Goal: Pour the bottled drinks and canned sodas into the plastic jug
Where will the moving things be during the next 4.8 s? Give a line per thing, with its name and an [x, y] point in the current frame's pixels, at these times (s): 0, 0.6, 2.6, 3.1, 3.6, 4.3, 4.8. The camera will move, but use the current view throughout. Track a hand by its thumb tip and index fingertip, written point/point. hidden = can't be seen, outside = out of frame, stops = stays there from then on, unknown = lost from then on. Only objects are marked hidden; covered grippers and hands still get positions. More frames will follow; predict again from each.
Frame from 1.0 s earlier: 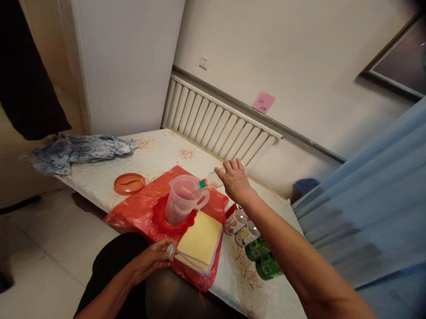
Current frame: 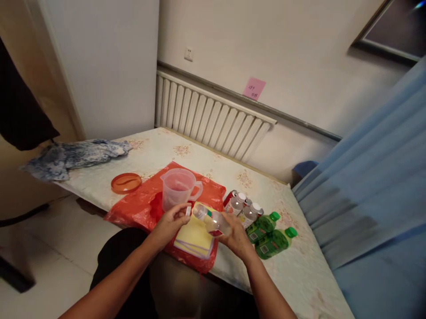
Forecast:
clear bottle with red label: [212, 221] [226, 236] [196, 167] [177, 168] stops
white bottle cap: [188, 212] [210, 225] [200, 155] [180, 156] stops
left hand: [191, 217]/[191, 206] [209, 230]/[213, 218] [207, 238]/[212, 236] unknown
right hand: [216, 232]/[216, 213] [222, 247]/[225, 226] [192, 174]/[197, 166] [173, 175]/[177, 167] [190, 181]/[194, 175] [267, 249]/[282, 251] [267, 240]/[276, 244]

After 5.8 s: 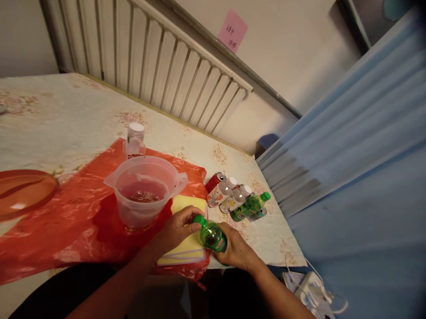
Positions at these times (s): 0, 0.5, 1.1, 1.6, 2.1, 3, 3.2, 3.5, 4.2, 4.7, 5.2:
green tea bottle: [212, 236] [219, 204] [204, 169] [198, 160] [190, 155] [187, 159] [184, 151] [161, 155] [153, 156] stops
green bottle cap: [199, 220] [196, 219] [193, 222] [191, 222] [192, 223] [191, 226] [191, 226] [191, 227] [192, 221] [188, 215] [187, 212]
left hand: [201, 224]/[202, 217] [198, 222]/[200, 218] [193, 228]/[197, 221] [191, 230]/[197, 221] [191, 231]/[197, 222] [190, 234]/[196, 224] [190, 235]/[196, 225] [190, 236]/[196, 226] [193, 229]/[196, 221] [188, 216]/[189, 211] [186, 213]/[187, 210]
right hand: [215, 248]/[210, 234] [225, 216]/[215, 197] [215, 174]/[202, 160] [204, 159]/[191, 153] [191, 153]/[178, 149] [193, 164]/[181, 147] [185, 164]/[179, 146] [156, 165]/[159, 157] [177, 186]/[176, 180] [188, 226]/[188, 213] [187, 217]/[188, 211]

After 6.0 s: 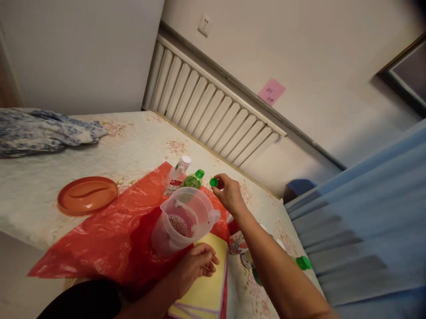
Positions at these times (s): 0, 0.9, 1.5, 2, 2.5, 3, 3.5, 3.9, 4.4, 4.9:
green bottle cap: [214, 183] [202, 171] stops
green tea bottle: [261, 275] [261, 275] [261, 275] [261, 275] [261, 275] [261, 275] [261, 275] [290, 268] [274, 289] [272, 304]
green bottle cap: [304, 263] [304, 263] [304, 263] [304, 263] [304, 263] [304, 263] [304, 263] [304, 259] [275, 266] [247, 277]
left hand: [213, 254]/[212, 257] [213, 256]/[211, 255] [213, 257]/[212, 254] [214, 258]/[212, 255] [213, 258]/[212, 256] [218, 256]/[216, 256] [221, 260]/[222, 258] [223, 263]/[223, 260] [227, 262]/[228, 258] [243, 281]/[247, 266]
right hand: [214, 187]/[213, 181] [203, 175]/[198, 171] [200, 176]/[196, 172] [200, 175]/[195, 173] [201, 178]/[195, 170] [261, 207]/[258, 199] [300, 292]/[306, 289] [268, 265]/[277, 269] [255, 300]/[259, 285] [253, 308]/[248, 280]

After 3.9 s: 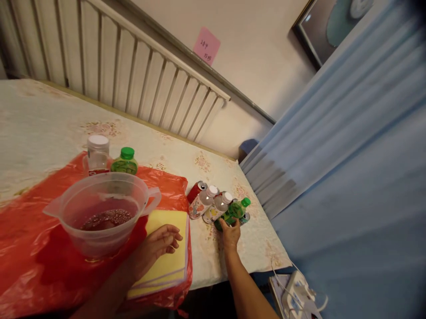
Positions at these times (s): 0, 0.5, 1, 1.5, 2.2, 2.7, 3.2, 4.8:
green tea bottle: [231, 214] [215, 236] [199, 253] [188, 220] [156, 187] [144, 181] [134, 180] [151, 159]
green bottle cap: [246, 202] [222, 217] [185, 240] [167, 245] stops
left hand: [174, 236]/[177, 233] [179, 234]/[180, 229] [188, 243]/[191, 230] [171, 251]/[178, 239] [169, 256]/[173, 243] stops
right hand: [222, 218]/[230, 217] [212, 248]/[215, 236] [207, 256]/[200, 238] [211, 224]/[203, 202] [194, 180]/[178, 167] [185, 170]/[165, 162] [177, 168]/[154, 161] [151, 171]/[154, 163]

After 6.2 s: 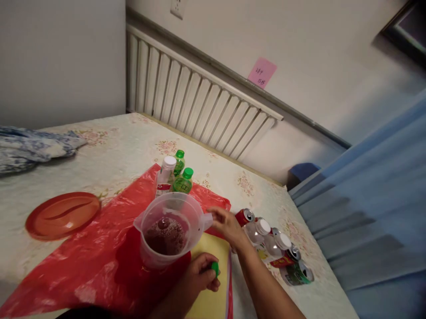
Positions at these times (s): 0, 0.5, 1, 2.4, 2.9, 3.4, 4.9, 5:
green bottle cap: [215, 268] [210, 265] [212, 263] [179, 154] stops
clear bottle with yellow fruit label: [273, 248] [273, 248] [273, 248] [273, 248] [273, 248] [273, 248] [261, 311] [259, 315]
white bottle cap: [284, 241] [284, 241] [284, 241] [284, 241] [284, 241] [284, 241] [257, 293] [252, 300]
left hand: [217, 273]/[216, 262] [209, 261]/[211, 262] [206, 258]/[208, 262] unknown
right hand: [208, 222]/[206, 212] [208, 276]/[203, 261] [210, 274]/[213, 260] [181, 157]/[174, 151] [192, 158]/[187, 146] [344, 253]/[332, 236] outside/[260, 293] outside/[258, 301]

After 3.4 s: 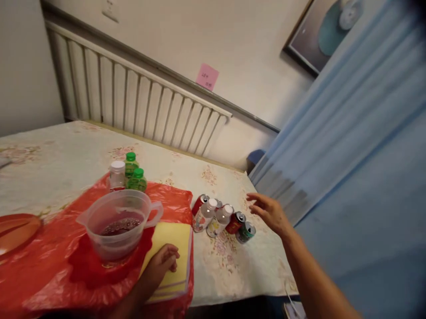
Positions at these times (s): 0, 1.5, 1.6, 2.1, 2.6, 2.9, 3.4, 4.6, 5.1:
clear bottle with yellow fruit label: [219, 222] [207, 264] [204, 267] [185, 243] [172, 198] [167, 193] [165, 187] [167, 227] [176, 248]
white bottle cap: [228, 209] [204, 254] [198, 258] [150, 259] [97, 310] [101, 308] [100, 309] [127, 237] [151, 246]
left hand: [178, 255]/[177, 253] [207, 270]/[215, 253] [202, 276]/[211, 262] [161, 273]/[162, 256] [93, 309]/[106, 300] [92, 312]/[107, 295] [89, 318]/[105, 295] [125, 258]/[126, 236] [156, 265]/[162, 242]
right hand: [249, 206]/[245, 198] [203, 274]/[206, 253] [201, 278]/[203, 258] [191, 259]/[186, 239] [179, 208]/[171, 191] [176, 196]/[165, 186] [165, 188]/[153, 185] [177, 244]/[166, 229] [181, 267]/[174, 247]

